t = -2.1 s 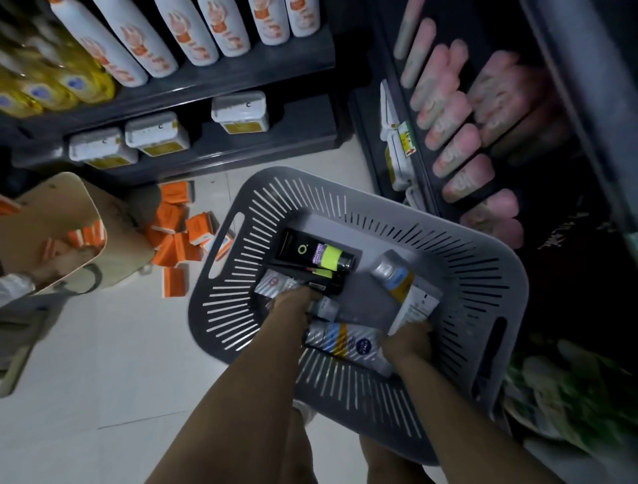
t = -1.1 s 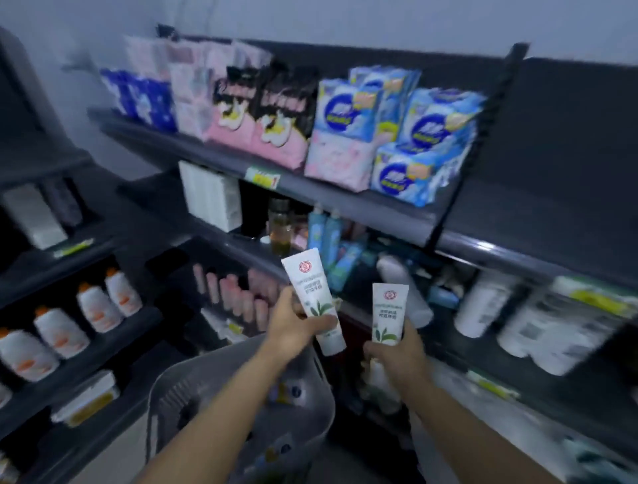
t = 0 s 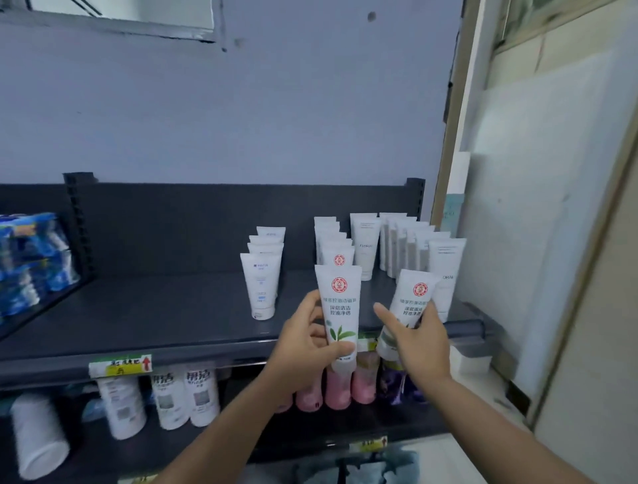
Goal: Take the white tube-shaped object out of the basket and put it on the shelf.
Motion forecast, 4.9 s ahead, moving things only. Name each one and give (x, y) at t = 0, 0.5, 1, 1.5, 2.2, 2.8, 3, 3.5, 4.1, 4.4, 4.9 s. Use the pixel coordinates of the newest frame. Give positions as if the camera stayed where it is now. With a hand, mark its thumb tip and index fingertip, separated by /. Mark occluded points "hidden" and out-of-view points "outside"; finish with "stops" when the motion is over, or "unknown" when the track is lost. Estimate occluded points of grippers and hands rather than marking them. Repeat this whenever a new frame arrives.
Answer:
white tube with green leaf print: (340, 314) (288, 251) (294, 199) (298, 216) (297, 235) (298, 227) (298, 225) (299, 219) stops
white tube with green leaf print: (406, 311) (351, 302) (306, 265) (295, 255) (299, 255) (297, 251) (296, 246) stops
left hand: (352, 347)/(340, 296) (303, 277)/(288, 247) (300, 202)/(295, 195) (303, 219)/(288, 212) (299, 229)/(300, 221) (303, 239)/(295, 235) (303, 231)/(295, 226) (300, 228)/(296, 225) (283, 219)/(276, 209) (283, 242)/(277, 234) (273, 271)/(280, 258)
right hand: (377, 306)/(400, 302) (326, 298)/(340, 295) (283, 263)/(309, 243) (278, 249)/(306, 236) (285, 257)/(313, 236) (285, 257)/(304, 241) (291, 260)/(313, 245) (288, 268)/(296, 254) (264, 282)/(298, 254) (254, 297)/(273, 290) (250, 293)/(275, 288)

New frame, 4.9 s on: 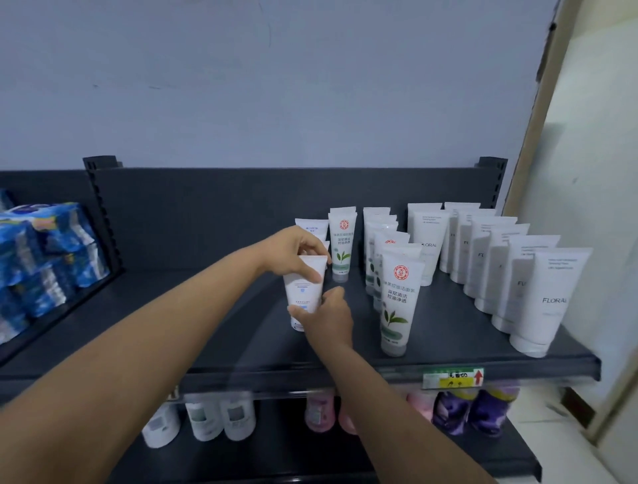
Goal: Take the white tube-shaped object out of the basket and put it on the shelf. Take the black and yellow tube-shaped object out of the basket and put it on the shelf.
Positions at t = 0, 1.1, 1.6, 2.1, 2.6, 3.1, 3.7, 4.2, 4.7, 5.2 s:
left hand: (318, 281)/(327, 264) (299, 218)/(300, 226) (219, 245)/(214, 242) outside outside outside outside outside outside outside
right hand: (290, 306)/(320, 300) (294, 309)/(313, 298) (285, 300)/(333, 267) outside outside outside outside outside outside outside

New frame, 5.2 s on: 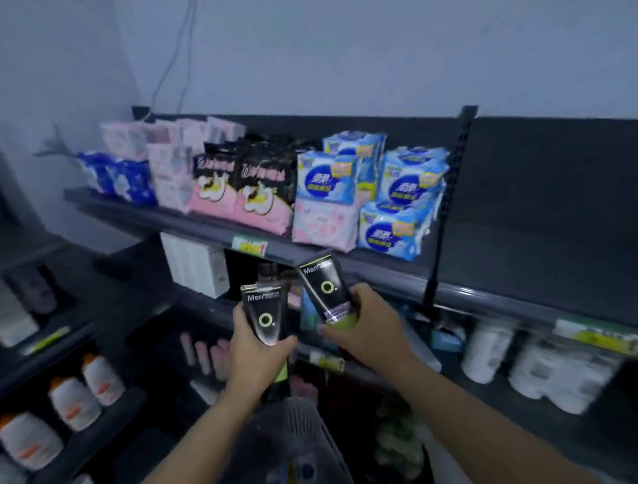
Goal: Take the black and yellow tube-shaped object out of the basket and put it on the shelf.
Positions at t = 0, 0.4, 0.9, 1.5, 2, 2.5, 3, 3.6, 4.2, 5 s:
black and yellow-green tube: (267, 334) (434, 223) (579, 216) (599, 193) (603, 184) stops
black and yellow-green tube: (329, 292) (548, 201) outside (634, 228) (604, 220) (616, 220) stops
white and yellow Nivea Men tube: (297, 473) (297, 473) (297, 473) (297, 473) (297, 473) (297, 473) (297, 473) (297, 473) (257, 478) (185, 441)
white and yellow Nivea Men tube: (292, 472) (292, 472) (292, 472) (292, 472) (292, 472) (292, 472) (292, 472) (292, 472) (291, 468) (248, 434)
left hand: (299, 342)/(264, 306) (483, 227)/(442, 201) (624, 224)/(578, 204) (600, 199)/(600, 204) (583, 232)/(551, 195) (524, 241)/(476, 212) (274, 395)/(236, 363) outside outside outside
right hand: (319, 328)/(345, 307) (510, 227)/(557, 207) outside (617, 253)/outside (587, 245)/(621, 227) (553, 219)/(607, 184) (300, 394)/(298, 377) outside (278, 458)/(276, 481) (231, 464)/(257, 439)

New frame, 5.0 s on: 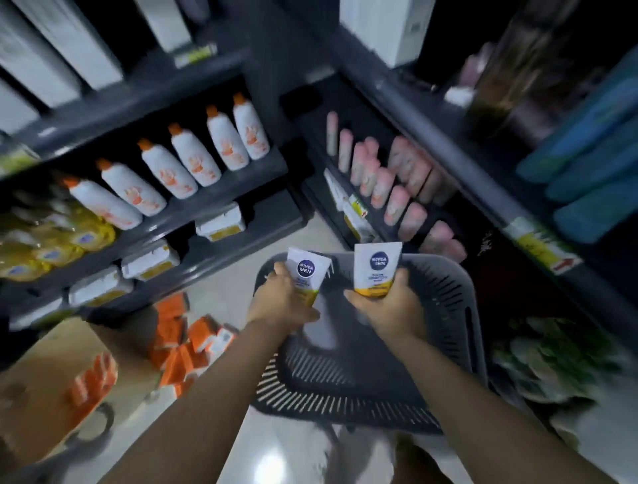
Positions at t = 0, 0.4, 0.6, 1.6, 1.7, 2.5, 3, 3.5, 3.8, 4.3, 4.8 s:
white and yellow Nivea Men tube: (304, 280) (470, 76) hidden hidden hidden hidden hidden hidden hidden hidden hidden
white and yellow Nivea Men tube: (376, 271) outside hidden hidden hidden hidden hidden hidden hidden hidden hidden
left hand: (315, 312)/(285, 274) (475, 171)/(421, 85) unknown
right hand: (347, 290)/(383, 281) (570, 138)/outside unknown

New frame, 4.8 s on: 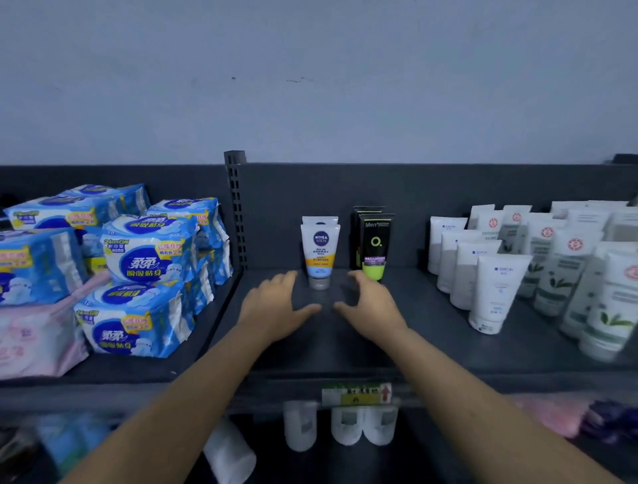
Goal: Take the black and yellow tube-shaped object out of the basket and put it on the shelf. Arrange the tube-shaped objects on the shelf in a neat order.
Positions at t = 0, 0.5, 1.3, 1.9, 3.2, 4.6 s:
left hand: (321, 303)/(295, 270) (373, 367)/(332, 309) (407, 324)/(359, 289) (382, 286)/(354, 255) (362, 287)/(360, 273) (303, 243)/(324, 246)
right hand: (337, 302)/(349, 273) (456, 394)/(474, 340) (435, 325)/(442, 296) (393, 241)/(400, 253) (380, 244)/(393, 245) (309, 249)/(314, 240)

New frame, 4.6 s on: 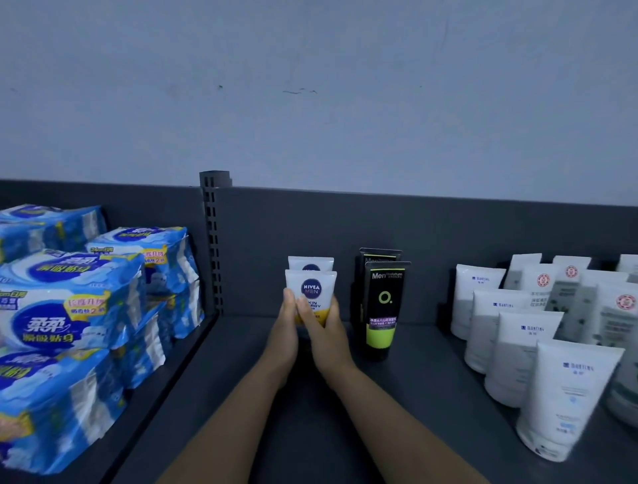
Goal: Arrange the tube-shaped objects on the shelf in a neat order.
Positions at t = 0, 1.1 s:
right hand: (295, 301)/(305, 287) (291, 298)/(321, 294)

